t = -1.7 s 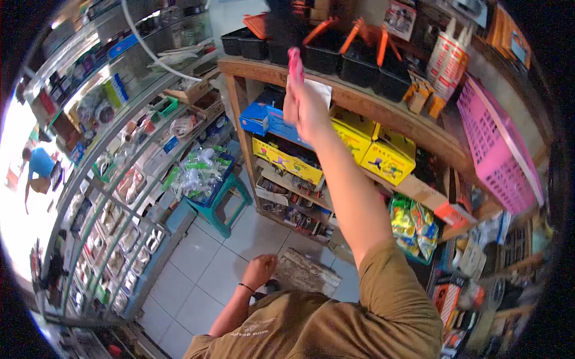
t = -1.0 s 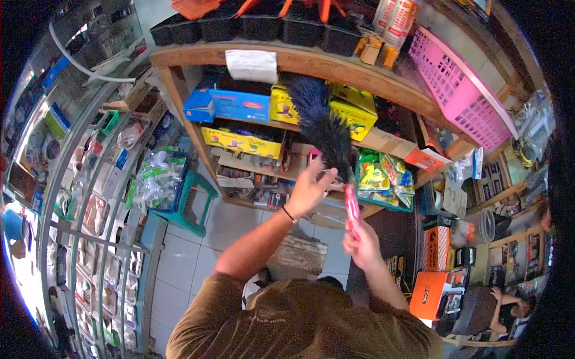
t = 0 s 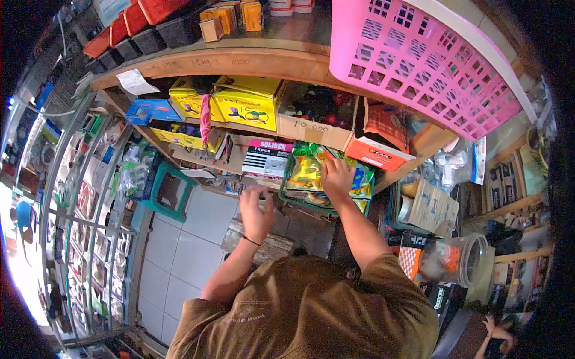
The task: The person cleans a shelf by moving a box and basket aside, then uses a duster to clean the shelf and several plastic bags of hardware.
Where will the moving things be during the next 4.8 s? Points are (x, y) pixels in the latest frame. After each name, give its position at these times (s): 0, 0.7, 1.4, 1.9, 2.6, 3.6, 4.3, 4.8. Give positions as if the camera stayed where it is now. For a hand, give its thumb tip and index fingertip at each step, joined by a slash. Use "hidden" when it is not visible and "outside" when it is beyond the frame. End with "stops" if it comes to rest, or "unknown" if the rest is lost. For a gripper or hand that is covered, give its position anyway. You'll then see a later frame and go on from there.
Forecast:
green-topped plastic bag with red tap: (308, 171) (306, 173) (302, 174) (325, 168) (319, 170) stops
left hand: (265, 195)/(262, 189) (292, 169)/(297, 168) (285, 165)/(294, 166) (315, 154)/(307, 143) (377, 157)/(367, 151) (410, 125)/(419, 113) (391, 122)/(394, 113) (201, 218)/(205, 210)
right hand: (323, 167)/(327, 163) (355, 129)/(362, 128) (415, 135)/(426, 124) (418, 132)/(425, 127) (430, 125)/(442, 133) (434, 129)/(454, 137) (432, 131)/(452, 136) (223, 160)/(234, 159)

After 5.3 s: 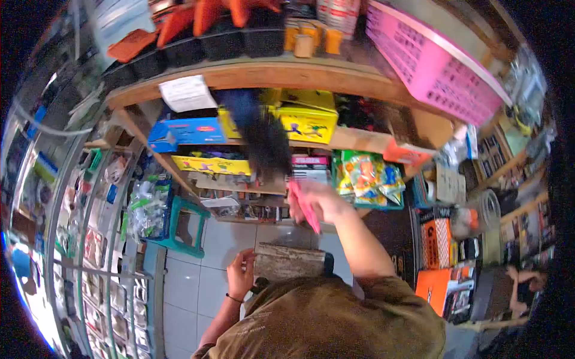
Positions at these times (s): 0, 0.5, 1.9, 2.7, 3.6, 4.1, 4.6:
black feather duster with pink handle: (266, 145) (378, 212) (357, 207) (274, 249) (325, 246) (304, 173) (302, 111)
green-topped plastic bag with red tap: (358, 174) (343, 162) (335, 197) hidden (287, 212) (287, 235) (308, 243)
left hand: (249, 258)/(251, 251) (344, 178)/(341, 179) (313, 203)/(325, 193) (315, 233)/(315, 219) (293, 213)/(298, 194) (285, 221)/(296, 206) (296, 232)/(311, 225)
right hand: (302, 194)/(293, 191) (403, 269)/(405, 269) (392, 247)/(394, 251) (352, 252)/(348, 229) (384, 248)/(387, 239) (360, 209)/(360, 214) (343, 154)/(346, 134)

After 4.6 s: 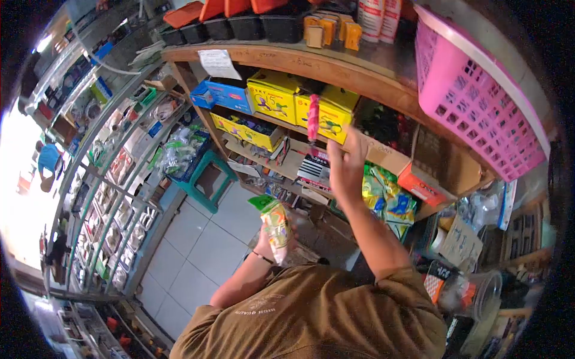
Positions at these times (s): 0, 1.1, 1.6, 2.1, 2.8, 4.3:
black feather duster with pink handle: (314, 99) (314, 99) (314, 99) (314, 99) (306, 96) (247, 232)
green-topped plastic bag with red tap: (274, 226) (444, 146) (433, 146) stops
green-topped plastic bag with blue tap: (402, 205) (402, 205) (402, 205) (396, 209) (244, 194) (235, 188)
left hand: (270, 212)/(286, 211) (433, 149)/(433, 140) (428, 145)/(424, 133) (365, 212)/(372, 214) (221, 195)/(241, 192) (210, 198)/(227, 194)
right hand: (325, 149)/(342, 133) (424, 213)/(430, 205) (403, 225)/(411, 219) (395, 234)/(401, 227) (308, 122)/(302, 134) (284, 278)/(293, 276)

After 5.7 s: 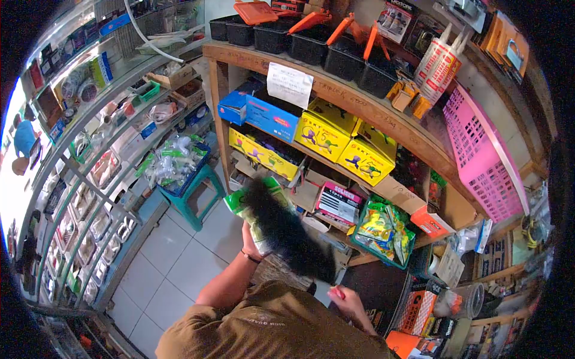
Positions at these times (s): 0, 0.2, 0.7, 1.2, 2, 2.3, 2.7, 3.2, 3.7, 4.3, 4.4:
black feather duster with pink handle: (289, 241) (278, 254) (336, 151) (347, 136) (347, 136) (347, 136) (347, 136) (347, 136) (347, 136) (294, 204) (283, 233)
green-topped plastic bag with blue tap: (256, 214) (268, 206) (258, 223) (342, 217) (443, 195) (438, 209) stops
green-topped plastic bag with yellow tap: hidden hidden hidden hidden hidden (437, 240) (419, 243) (413, 244) (309, 232) (246, 229) (247, 229)
left hand: (250, 213)/(268, 206) (252, 217)/(267, 213) (246, 217)/(271, 212) (334, 213)/(352, 215) (438, 203)/(439, 193) (441, 220)/(430, 213) (427, 223)/(427, 221) (405, 236)/(401, 238) (299, 230)/(310, 230) (223, 232)/(246, 224) (233, 223)/(255, 215)
right hand: (328, 294)/(330, 293) (325, 296)/(329, 295) (360, 208)/(354, 221) (352, 241)/(370, 220) (436, 234)/(444, 230) (435, 236)/(441, 233) (409, 256)/(418, 250) (405, 261)/(413, 255) (368, 208)/(356, 203) (328, 262)/(329, 272) (324, 282)/(329, 284)

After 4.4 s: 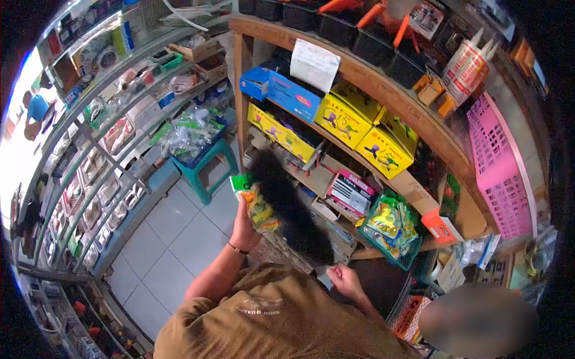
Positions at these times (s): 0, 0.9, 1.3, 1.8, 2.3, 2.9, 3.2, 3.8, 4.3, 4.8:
black feather duster with pink handle: (292, 214) (299, 235) (300, 183) (288, 224) (278, 250) (339, 180) (385, 127) (390, 135) stops
green-topped plastic bag with yellow tap: (255, 205) (294, 192) (299, 240) (262, 232) (278, 197) (275, 204) (301, 224) (402, 228) (456, 205) (451, 191)
left hand: (241, 196)/(266, 191) (264, 199)/(284, 199) (282, 223)/(284, 224) (259, 207)/(282, 199) (273, 191)/(297, 187) (270, 185)/(295, 185) (298, 210)/(317, 216) (395, 228)/(393, 214) (458, 195)/(457, 190) (445, 186)/(449, 184)
right hand: (327, 271)/(331, 274) (345, 275)/(351, 277) (316, 254)/(312, 259) (330, 275)/(333, 278) (342, 284)/(345, 287) (366, 255)/(357, 262) (384, 146)/(377, 150) (402, 249)/(404, 240) (439, 238)/(448, 232) (439, 234)/(445, 232)

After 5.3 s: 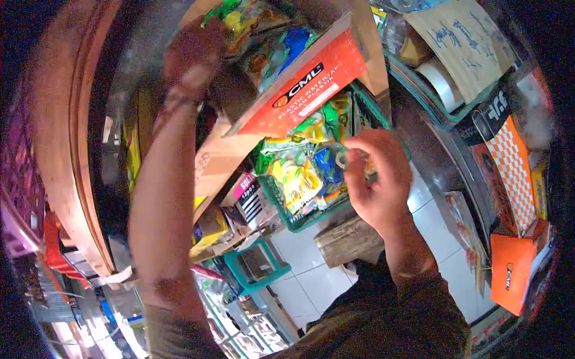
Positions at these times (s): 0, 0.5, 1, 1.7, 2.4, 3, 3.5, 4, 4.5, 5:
black feather duster with pink handle: (202, 272) (202, 272) (202, 272) (237, 316) (276, 313) (279, 282) (252, 300) (252, 309) (261, 316) (130, 253)
green-topped plastic bag with yellow tap: (292, 175) (295, 176) (243, 302) (239, 328) (219, 299) (221, 302) (234, 297) (226, 280) (224, 289) (242, 323)
left hand: (225, 32)/(217, 25) (273, 257)/(273, 253) (220, 324)/(231, 306) (216, 341)/(215, 325) (200, 323)/(202, 310) (200, 324)/(204, 308) (211, 305)/(204, 300) (202, 308)/(203, 292) (201, 310)/(199, 298) (216, 335)/(217, 324)
right hand: (349, 162)/(352, 150) (303, 194)/(306, 181) (246, 317)/(243, 303) (274, 341)/(288, 338) (332, 346)/(352, 347) (338, 339)/(359, 341) (314, 350)/(333, 345) (315, 350)/(336, 352) (315, 344)/(333, 345) (129, 275)/(141, 271)

